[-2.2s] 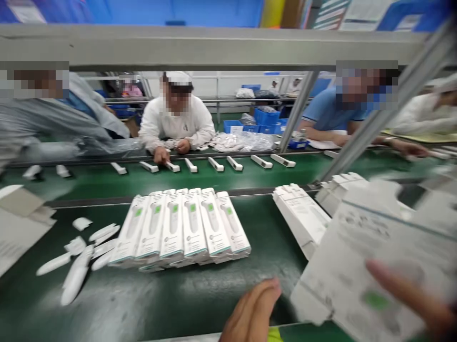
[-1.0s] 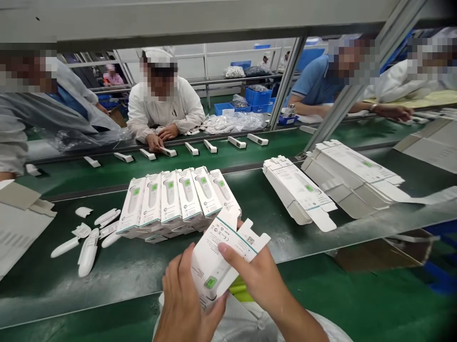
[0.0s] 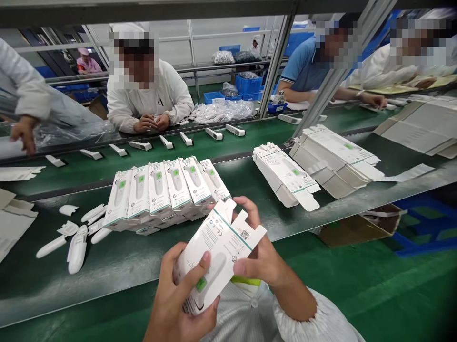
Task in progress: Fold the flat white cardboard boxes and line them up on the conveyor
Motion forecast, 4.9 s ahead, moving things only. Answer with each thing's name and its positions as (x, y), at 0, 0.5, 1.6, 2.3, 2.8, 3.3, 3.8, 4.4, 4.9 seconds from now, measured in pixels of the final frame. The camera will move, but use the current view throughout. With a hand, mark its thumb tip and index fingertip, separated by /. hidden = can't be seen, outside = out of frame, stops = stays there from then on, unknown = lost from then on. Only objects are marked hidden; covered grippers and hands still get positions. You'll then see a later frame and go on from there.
white cardboard thermometer box: (214, 256) (222, 255) (218, 253) (223, 242) (213, 280) (215, 307) (230, 303) (203, 305) (188, 283)
left hand: (201, 284)/(209, 258) (217, 292)/(221, 258) (217, 276)/(203, 244) (220, 271)/(212, 239) (187, 275)/(199, 249) (199, 306)/(194, 275) (234, 315)/(233, 292) (210, 320)/(205, 298) (192, 289)/(185, 265)
right hand: (230, 271)/(231, 204) (223, 282)/(220, 220) (216, 250)/(215, 226) (229, 233)/(226, 211) (203, 306)/(198, 250) (220, 306)/(210, 271) (229, 301)/(217, 268) (203, 284)/(186, 287) (206, 262)/(192, 239)

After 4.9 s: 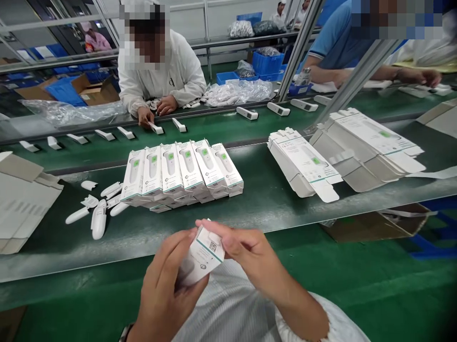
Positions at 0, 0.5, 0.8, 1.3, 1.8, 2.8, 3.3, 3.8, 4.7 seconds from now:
white cardboard thermometer box: (200, 256) (204, 242) (207, 238) (212, 223) (240, 123) (198, 120) (173, 95) (176, 110) (119, 80)
stack of folded white boxes: (180, 175) (180, 175) (180, 175) (180, 175) (180, 175) (168, 154) (147, 111) (148, 117) (66, 44)
white cardboard thermometer box: (306, 159) (306, 159) (306, 159) (306, 159) (306, 159) (306, 159) (306, 159) (306, 159) (296, 158)
left hand: (202, 262)/(197, 240) (193, 251)/(200, 240) (192, 254)/(200, 238) (190, 260)/(189, 227) (97, 194)/(118, 187) unknown
right hand: (219, 239)/(204, 218) (203, 246)/(190, 224) (208, 239)/(192, 237) (206, 281)/(198, 213) (255, 171)/(268, 167) (233, 145)/(221, 138) (190, 107)/(187, 108) unknown

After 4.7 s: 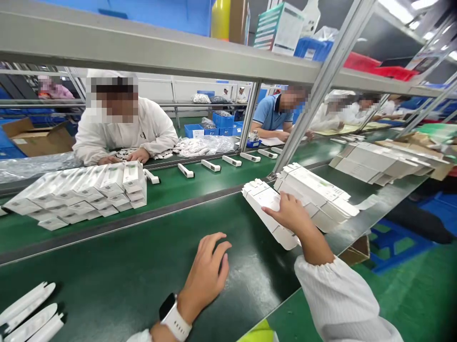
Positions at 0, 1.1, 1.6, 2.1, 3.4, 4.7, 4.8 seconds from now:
white cardboard thermometer box: (270, 205) (190, 190) (183, 187) (167, 186) (170, 179) (165, 211) (168, 237)
left hand: (222, 256)/(231, 249) (192, 220)/(179, 184) (176, 197)/(178, 206) (150, 175)/(169, 178) (160, 186)/(160, 164) (176, 228)/(177, 201) (180, 256)/(189, 235)
right hand: (264, 204)/(274, 192) (176, 203)/(168, 158) (169, 165)/(178, 164) (161, 183)/(162, 167) (172, 171)/(175, 152) (180, 225)/(169, 211) (190, 267)/(181, 260)

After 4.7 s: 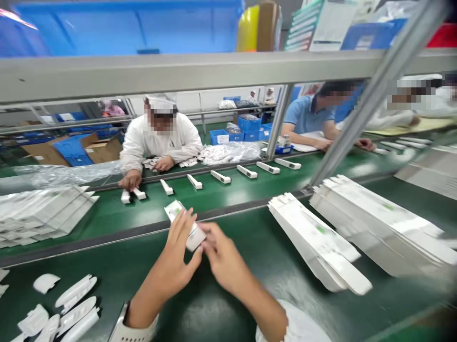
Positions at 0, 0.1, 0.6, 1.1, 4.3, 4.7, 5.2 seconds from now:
white cardboard thermometer box: (185, 226) (187, 252) (176, 255) (179, 250) stops
white cardboard thermometer box: (314, 232) (314, 232) (308, 235) (316, 242) (207, 174) (193, 180) (199, 182)
left hand: (195, 246)/(196, 217) (198, 275)/(207, 254) (177, 281)/(186, 260) (181, 299)/(188, 274) unknown
right hand: (198, 245)/(188, 228) (206, 294)/(198, 284) (297, 225)/(303, 214) (294, 219)/(311, 198) (213, 198)/(214, 157) (208, 190)/(203, 176) (213, 186)/(206, 171)

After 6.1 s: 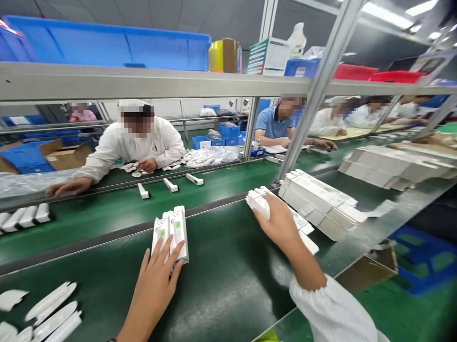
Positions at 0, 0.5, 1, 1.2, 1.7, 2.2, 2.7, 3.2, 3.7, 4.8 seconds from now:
white cardboard thermometer box: (275, 214) (274, 217) (278, 215) (283, 206) (212, 215) (191, 185) (175, 177) (172, 178) (167, 180) (166, 170)
left hand: (179, 261)/(183, 242) (178, 263)/(180, 243) (212, 278)/(220, 261) (215, 274)/(221, 261) (200, 226)/(205, 221) (199, 218)/(194, 213) (173, 196)/(178, 181) (183, 201)/(158, 173) (175, 209)/(182, 193) (167, 192)/(170, 172)
right hand: (254, 214)/(256, 202) (267, 209)/(277, 198) (272, 205)/(282, 194) (275, 200)/(289, 184) (204, 201)/(203, 193) (180, 173)/(186, 171) (182, 173)/(180, 163) (185, 182)/(180, 170) (183, 193)/(167, 177) (179, 179)/(176, 163)

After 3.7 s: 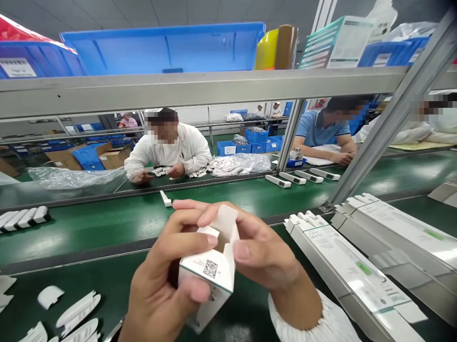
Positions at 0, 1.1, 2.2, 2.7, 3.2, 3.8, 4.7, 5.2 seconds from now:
white cardboard thermometer box: hidden (201, 204) (202, 204) (207, 206) (209, 205) (218, 282) (223, 297) (223, 297)
white cardboard thermometer box: (346, 264) (346, 264) (346, 264) (346, 264) (346, 264) (346, 264) (375, 255) (235, 254)
left hand: (212, 283)/(220, 246) (195, 219)/(201, 198) (196, 217)/(202, 200) (199, 218)/(203, 200) (196, 218)/(203, 194) (193, 299)/(204, 278) (244, 323)/(251, 292) (232, 260)/(234, 224)
right hand: (227, 257)/(202, 222) (213, 212)/(208, 184) (213, 216)/(208, 191) (211, 209)/(209, 190) (218, 212)/(208, 183) (227, 305)/(232, 273) (332, 231)/(361, 207) (242, 239)/(229, 191)

